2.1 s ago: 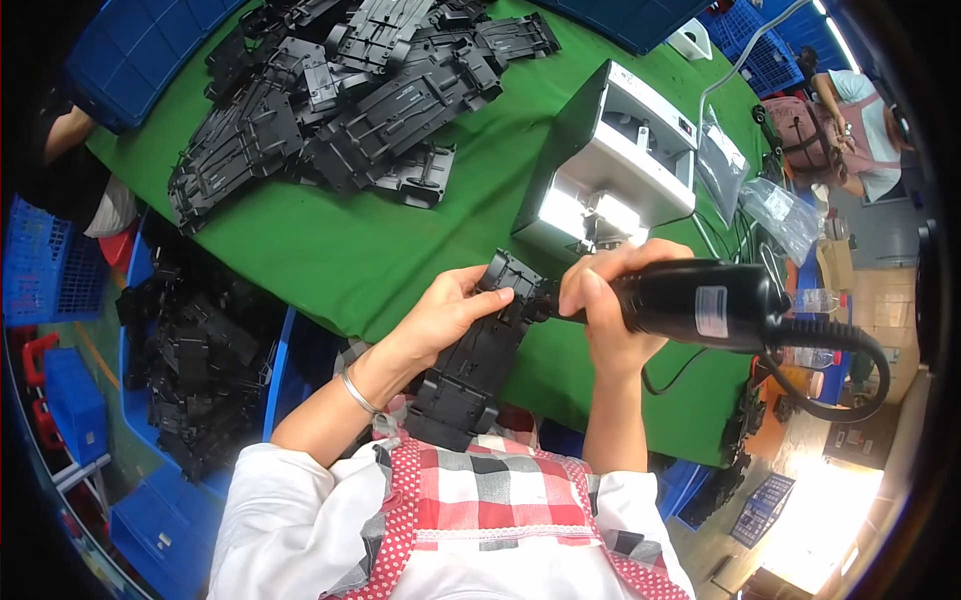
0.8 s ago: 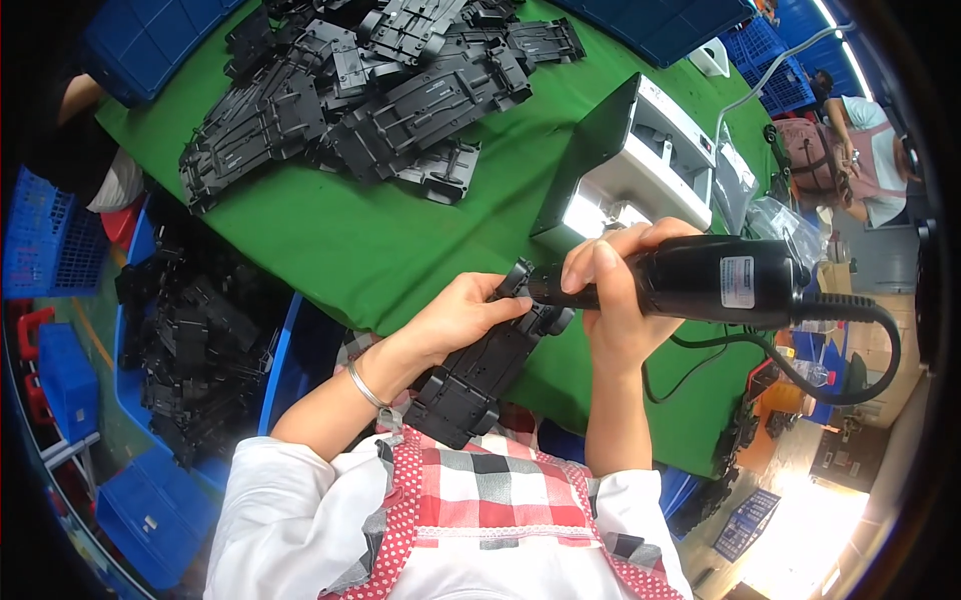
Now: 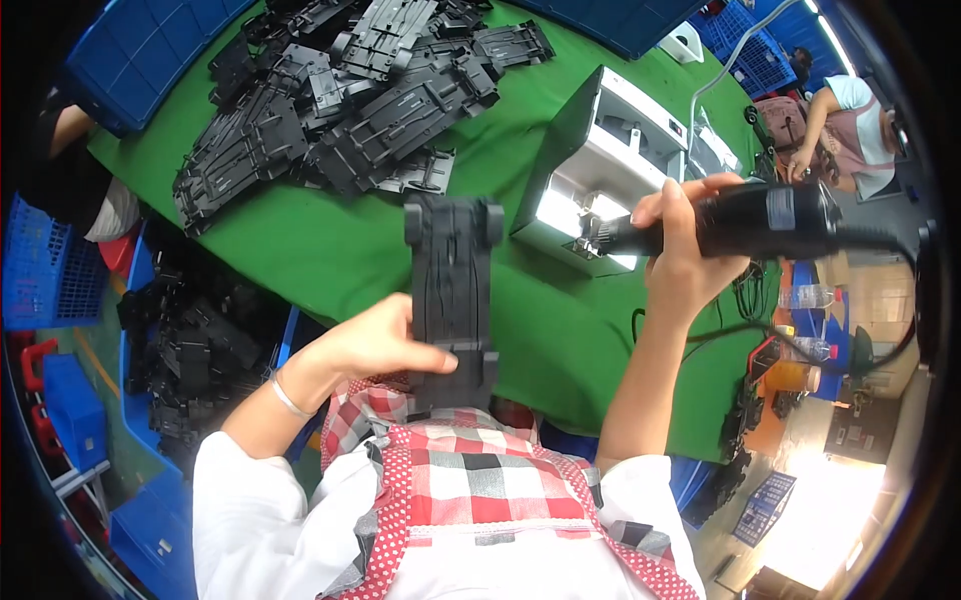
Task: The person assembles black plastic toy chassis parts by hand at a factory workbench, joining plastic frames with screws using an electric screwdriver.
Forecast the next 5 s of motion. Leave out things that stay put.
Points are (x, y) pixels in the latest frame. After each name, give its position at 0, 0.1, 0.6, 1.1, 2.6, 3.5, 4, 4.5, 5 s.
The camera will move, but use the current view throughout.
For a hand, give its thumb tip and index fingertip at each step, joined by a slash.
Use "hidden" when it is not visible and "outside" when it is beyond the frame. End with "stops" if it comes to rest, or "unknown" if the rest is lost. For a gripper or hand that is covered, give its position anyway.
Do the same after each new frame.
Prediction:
black electric screwdriver: (728, 222) (727, 229) (669, 299) (717, 306) (628, 346) (747, 480) (719, 320) (652, 316) (652, 316)
black plastic toy chassis: (452, 300) (450, 267) (460, 257) (471, 253) (466, 243) hidden hidden hidden hidden
black plastic toy chassis: (405, 120) (405, 120) (405, 120) (405, 120) (405, 120) (405, 120) (486, 133) (736, 406) (763, 413)
left hand: (453, 367)/(472, 336) (462, 327)/(475, 296) (481, 304)/(485, 292) (486, 295)/(498, 291) (494, 287)/(495, 304) (459, 123)/(457, 31) (525, 168)/(476, 46) (667, 410)/(760, 389) (620, 405)/(661, 392)
right hand: (667, 186)/(706, 173) (667, 204)/(703, 183) (573, 279)/(635, 250) (696, 279)/(734, 246) (530, 332)/(589, 294) (746, 461)/(759, 456) (693, 317)/(711, 285) (736, 404)/(731, 357) (757, 421)/(758, 430)

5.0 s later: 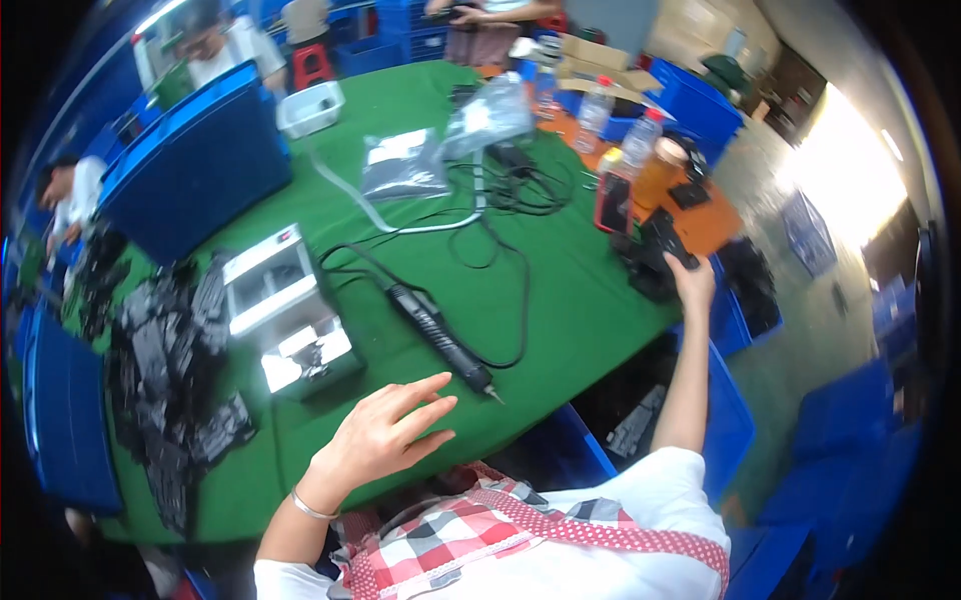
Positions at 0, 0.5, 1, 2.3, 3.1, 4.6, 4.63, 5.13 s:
black electric screwdriver: (438, 336) (438, 336) (441, 316) (263, 298) (275, 388) (239, 410) (239, 401) (262, 321)
black plastic toy chassis: (667, 244) (658, 249) (630, 279) hidden hidden hidden hidden hidden
black plastic toy chassis: (157, 355) (157, 355) (132, 339) (346, 460) (357, 465) (373, 479) (375, 481) (302, 453)
left hand: (445, 434)/(450, 402) (194, 372)/(174, 363) (105, 337)/(111, 307) (310, 434)/(321, 423) (319, 432)/(328, 424) (344, 455)/(356, 446) (349, 465)/(365, 455) (324, 485)/(316, 452)
right hand: (674, 253)/(688, 254) (695, 239)/(722, 253) (436, 319)/(448, 284) (264, 309)/(266, 268) (277, 401)/(274, 366) (259, 425)/(243, 384) (261, 405)/(248, 355) (266, 318)/(265, 284)

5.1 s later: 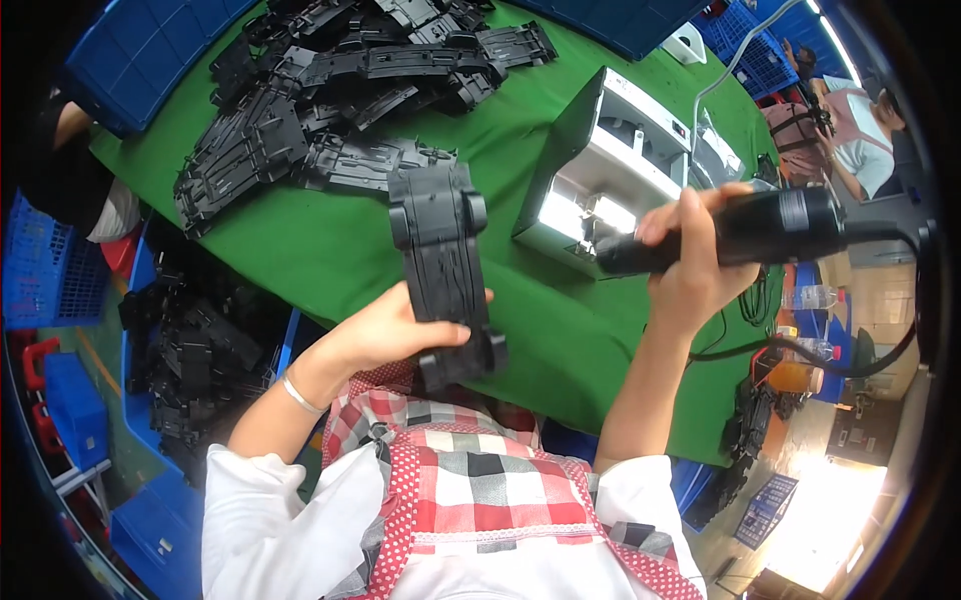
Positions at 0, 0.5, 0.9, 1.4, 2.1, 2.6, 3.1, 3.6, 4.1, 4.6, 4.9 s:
black electric screwdriver: (728, 232) (665, 315) (666, 333) (729, 245) (636, 361) (622, 384) (728, 496) (702, 404) (725, 363) (768, 328) (755, 290)
black plastic toy chassis: (446, 274) (448, 255) (449, 261) (443, 250) (439, 256) (488, 377) hidden hidden hidden hidden hidden
black plastic toy chassis: (396, 63) (396, 63) (396, 63) (396, 63) (396, 63) (396, 63) (396, 63) (412, 54) (369, 80) (392, 193) (448, 317)
left hand: (466, 341)/(483, 298) (481, 298)/(486, 262) (487, 316)/(495, 274) (482, 297)/(488, 281) (488, 302)/(490, 291) (551, 412)/(572, 383) (515, 180)/(521, 151) (436, 80)/(446, 13) outside/(454, 1) (358, 105)/(454, 109) (470, 255)/(482, 242)
right hand: (686, 204)/(721, 189) (599, 282)/(657, 258) (613, 325)/(673, 276) (695, 208)/(730, 190) (551, 337)/(613, 311) (593, 425)/(633, 382) (699, 486)/(713, 481) (678, 392)/(703, 375) (698, 345)/(723, 320) (764, 300)/(790, 260) (737, 246)/(777, 227)

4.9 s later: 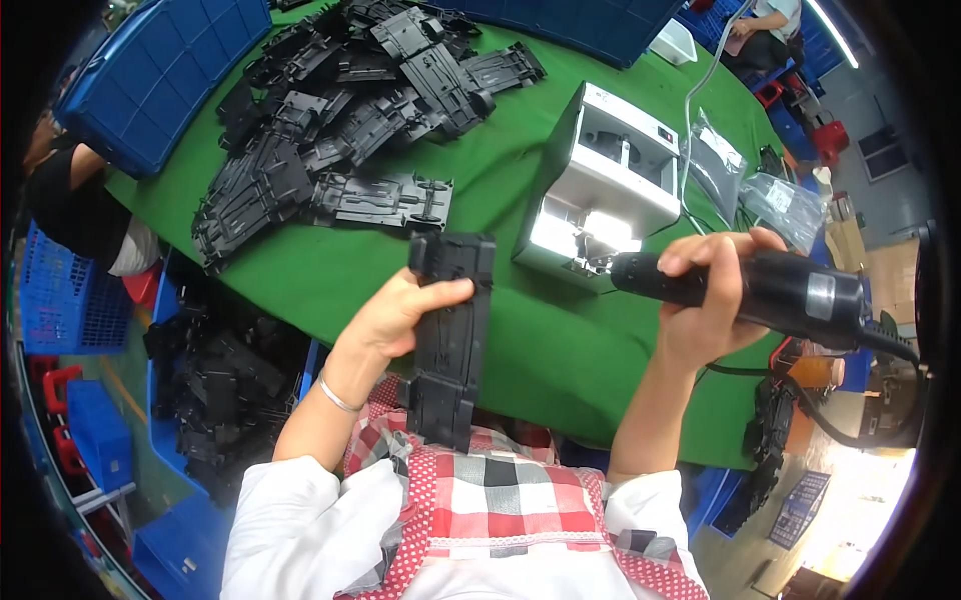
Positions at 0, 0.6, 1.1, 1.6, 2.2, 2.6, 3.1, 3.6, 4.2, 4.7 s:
black electric screwdriver: (743, 285) (677, 277) (652, 298) (645, 303) (693, 255) (628, 269) (576, 293) (741, 290) (648, 317) (671, 333)
black plastic toy chassis: (447, 337) (482, 354) (478, 356) (475, 359) (476, 358) (471, 365) (466, 369) (440, 376) (445, 291) (461, 288)
left hand: (462, 277)/(477, 263) (506, 307)/(505, 291) (503, 306)/(505, 294) (501, 304)/(507, 300) (504, 309)/(511, 308) (505, 310)/(511, 309) (502, 312)/(509, 311) (441, 446)/(469, 406) (476, 337)/(481, 311) (477, 327)/(495, 321)
right hand: (718, 242)/(761, 216) (631, 245)/(673, 214) (573, 264)/(620, 243) (584, 279)/(633, 247) (651, 220)/(691, 191) (559, 241)/(602, 202) (483, 279)/(507, 245) (709, 238)/(752, 218) (590, 298)/(634, 252) (637, 333)/(684, 271)

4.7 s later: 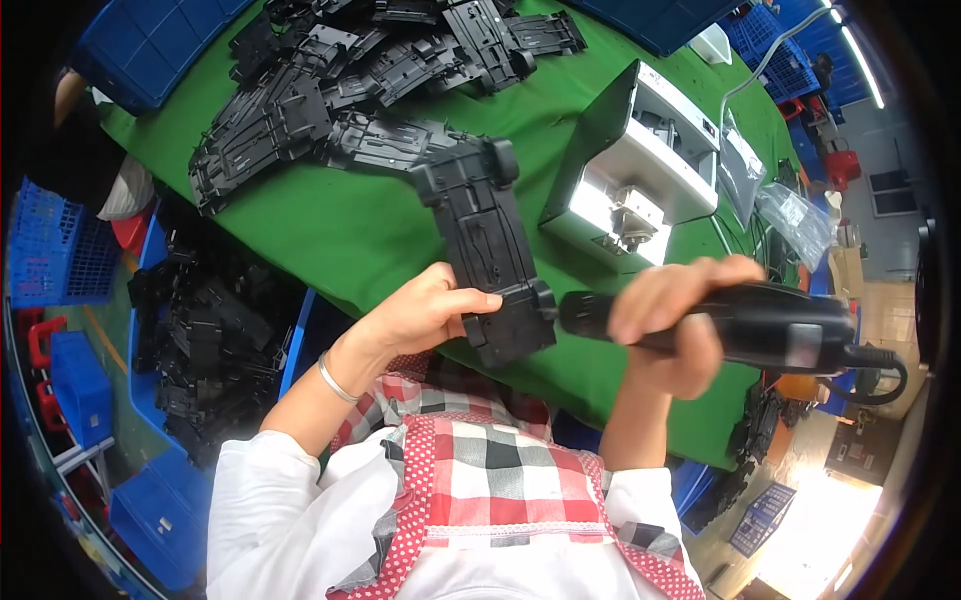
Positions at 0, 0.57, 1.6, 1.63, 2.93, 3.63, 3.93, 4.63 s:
black electric screwdriver: (721, 324) (717, 273) (669, 316) (666, 315) (781, 387) (727, 280) (698, 293) (778, 292)
black plastic toy chassis: (260, 142) (260, 142) (260, 142) (260, 142) (377, 225) (501, 317) (499, 320) (502, 332)
left hand: (498, 293)/(515, 289) (501, 267)/(519, 269) (511, 302)/(506, 317) (514, 315)/(507, 324) (336, 181)/(403, 104) (529, 270)/(529, 263) (529, 273)/(530, 266) (536, 293)/(535, 288)
right hand: (691, 319)/(737, 265) (683, 237)/(724, 207) (621, 318)/(649, 275) (619, 314)/(645, 272) (797, 377)/(816, 350) (682, 245)/(725, 221) (633, 250)/(680, 235) (762, 242)/(803, 231)

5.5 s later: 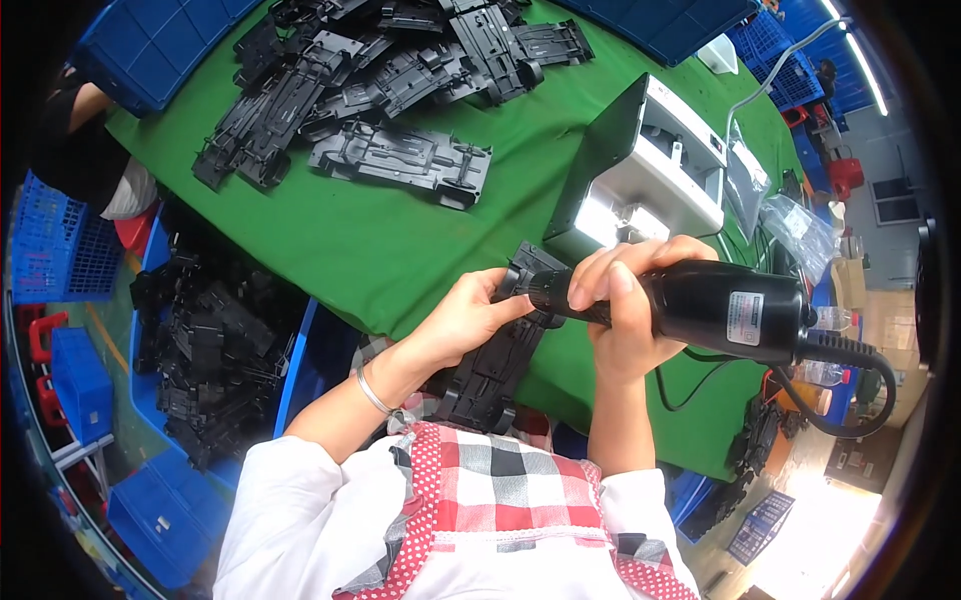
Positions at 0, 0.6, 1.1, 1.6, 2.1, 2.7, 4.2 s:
black electric screwdriver: (683, 303) (775, 321) (728, 330) (680, 356) (772, 325) (715, 349) hidden
black plastic toy chassis: (500, 342) (507, 372) (454, 255) (454, 257) (450, 257) (448, 248) hidden
left hand: (530, 302)/(537, 297) (502, 432)/(528, 405) (490, 310)/(496, 266) (497, 306)/(503, 268) (496, 317)/(498, 257) (507, 292)/(500, 240) (314, 72)/(289, 44)
right hand: (609, 267)/(659, 249) (792, 292)/(816, 266) (705, 302)/(745, 265) (586, 328)/(646, 303) (775, 287)/(812, 269) (677, 322)/(725, 288) (694, 481)/(713, 464)

